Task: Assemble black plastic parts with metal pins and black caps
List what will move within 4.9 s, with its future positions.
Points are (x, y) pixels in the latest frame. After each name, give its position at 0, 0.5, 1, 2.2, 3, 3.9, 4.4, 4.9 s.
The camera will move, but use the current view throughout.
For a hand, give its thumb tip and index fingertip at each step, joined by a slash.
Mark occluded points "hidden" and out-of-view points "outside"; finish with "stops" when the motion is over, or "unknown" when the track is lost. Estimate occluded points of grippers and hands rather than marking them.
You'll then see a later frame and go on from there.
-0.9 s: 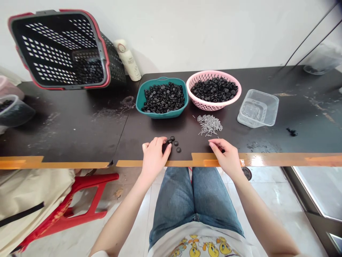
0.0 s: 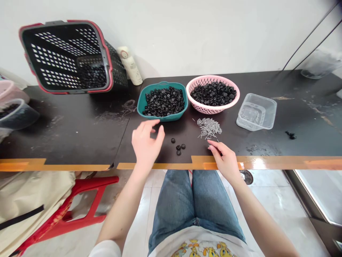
metal pin: (208, 141) hidden hidden hidden (203, 161) (206, 158) (199, 168) (199, 169)
small black plastic wheel: hidden hidden hidden hidden (181, 100) (189, 156) (194, 168) (195, 168)
round black cap: (183, 146) (183, 146) hidden (180, 147) (175, 146) stops
left hand: (161, 128)/(161, 123) (170, 112)/(169, 108) (169, 111)/(171, 108) (174, 109)/(174, 107) (181, 106)/(181, 101) (193, 160)/(189, 155) (200, 174)/(194, 166) (201, 174)/(195, 167)
right hand: (211, 147)/(207, 143) (186, 147)/(185, 148) (174, 147)/(174, 150) (182, 150)/(180, 151) (205, 162)/(204, 161) (208, 161)/(208, 159) (201, 169)/(201, 169) (203, 170)/(201, 171)

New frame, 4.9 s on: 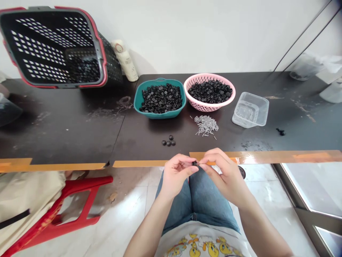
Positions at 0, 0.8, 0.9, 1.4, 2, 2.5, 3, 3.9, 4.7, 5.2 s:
metal pin: (198, 164) (190, 151) (190, 152) (187, 157) (189, 174) (198, 180) hidden hidden hidden (206, 177)
small black plastic wheel: (194, 163) (189, 150) (189, 151) (183, 158) (184, 172) (193, 180) (204, 183) (201, 184) (202, 179) (202, 177)
black plastic housing part: hidden hidden hidden (206, 92) (197, 171) (207, 175) (209, 179) (208, 181) (209, 178) (211, 176)
left hand: (200, 168)/(194, 162) (188, 150)/(189, 151) (187, 150)/(188, 151) (187, 161)/(181, 156) (186, 178)/(185, 171) (198, 188)/(193, 180) (210, 186)/(205, 182) (208, 189)/(202, 185) (209, 185)/(202, 178) (208, 183)/(201, 175)
right hand: (202, 165)/(200, 166) (214, 95)/(213, 93) (211, 92)/(210, 91) (201, 89)/(205, 95) (195, 173)/(196, 159) (209, 180)/(208, 166) (214, 183)/(214, 175) (211, 186)/(219, 182) (211, 185)/(222, 183) (212, 182)/(223, 182)

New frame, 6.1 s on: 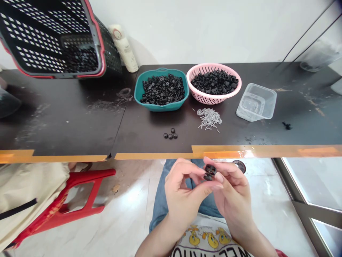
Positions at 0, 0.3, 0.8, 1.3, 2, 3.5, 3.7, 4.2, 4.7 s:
small black plastic wheel: (208, 176) (210, 182) (207, 182) (212, 175) (205, 181) (210, 184) stops
black plastic housing part: (211, 170) (208, 174) (202, 176) (203, 173) (200, 180) (207, 182) (207, 182) (209, 183) (210, 182)
left hand: (224, 181)/(205, 177) (234, 192)/(196, 173) (233, 197)/(191, 172) (205, 183)/(208, 162) (212, 191)/(209, 174) (216, 191)/(223, 176) (216, 189)/(224, 177) (216, 190)/(223, 178) (218, 189)/(227, 178)
right hand: (216, 176)/(218, 168) (216, 180)/(214, 171) (213, 184)/(207, 174) (213, 173)/(210, 170) (206, 183)/(209, 178) (213, 185)/(221, 182) (213, 183)/(224, 183) (213, 186)/(224, 186) (214, 184)/(226, 184)

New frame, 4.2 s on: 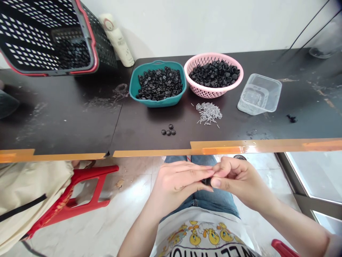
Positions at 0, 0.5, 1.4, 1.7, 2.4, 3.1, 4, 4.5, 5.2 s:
small black plastic wheel: (208, 182) (209, 181) (214, 183) (213, 177) (213, 173) (212, 174) (216, 179) (219, 185) (215, 183)
black plastic housing part: (205, 181) (206, 180) (211, 181) (210, 176) (209, 173) (209, 174) (213, 178) (215, 185) (212, 182)
left hand: (213, 188)/(220, 176) (215, 188)/(224, 176) (221, 188)/(231, 178) (221, 185)/(226, 174) (218, 181)/(223, 169) (221, 184)/(223, 168) (223, 187)/(229, 173) (225, 195)/(231, 177) (221, 191)/(228, 175)
right hand: (210, 184)/(222, 184) (211, 182)/(223, 183) (217, 182)/(223, 176) (216, 179)/(217, 174) (214, 172)/(217, 171) (213, 174)/(221, 174) (219, 179)/(224, 173) (222, 189)/(224, 170) (216, 185)/(231, 173)

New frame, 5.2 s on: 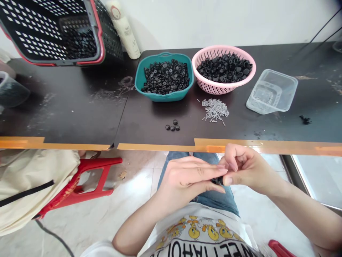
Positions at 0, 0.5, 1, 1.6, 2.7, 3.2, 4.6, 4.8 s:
small black plastic wheel: (220, 181) (220, 180) (216, 180) (212, 182) (213, 180) (206, 185) (213, 185) (212, 181)
black plastic housing part: (216, 180) (217, 179) (214, 180) (210, 181) (211, 177) (205, 184) (212, 183) (211, 180)
left hand: (225, 190)/(234, 174) (225, 187)/(237, 173) (223, 187)/(234, 177) (219, 189)/(228, 175) (220, 194)/(205, 188) (208, 196)/(209, 188) (215, 186)/(214, 190) (215, 184)/(210, 190)
right hand: (221, 182)/(236, 171) (223, 181)/(236, 173) (219, 181)/(235, 175) (215, 182)/(233, 177) (216, 190)/(212, 172) (207, 187)/(208, 180) (208, 193)/(210, 180) (206, 190)/(212, 172)

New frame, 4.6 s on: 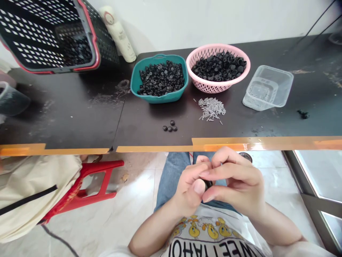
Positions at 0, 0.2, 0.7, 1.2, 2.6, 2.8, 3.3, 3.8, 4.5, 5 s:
small black plastic wheel: (207, 184) (207, 180) (215, 187) (217, 177) (216, 173) (217, 174) (224, 180) (224, 184) (225, 181) (222, 179)
black plastic housing part: (206, 183) (205, 179) (210, 182) (212, 172) (212, 173) (212, 174) (218, 180) (219, 184) (221, 181) (218, 179)
left hand: (208, 185)/(210, 189) (208, 184)/(207, 189) (214, 197)/(216, 188) (218, 186)/(213, 182) (224, 184)/(212, 178) (227, 189)/(216, 177) (228, 197)/(227, 189) (234, 200)/(228, 193) (231, 192)/(224, 186) (226, 187)/(224, 181)
right hand: (202, 193)/(202, 179) (200, 189)/(205, 172) (211, 194)/(214, 175) (216, 178)/(216, 172) (217, 174)/(217, 168) (217, 172)/(218, 168) (227, 175)/(234, 184) (228, 178)/(235, 189) (232, 176)/(234, 189) (227, 175)/(228, 182)

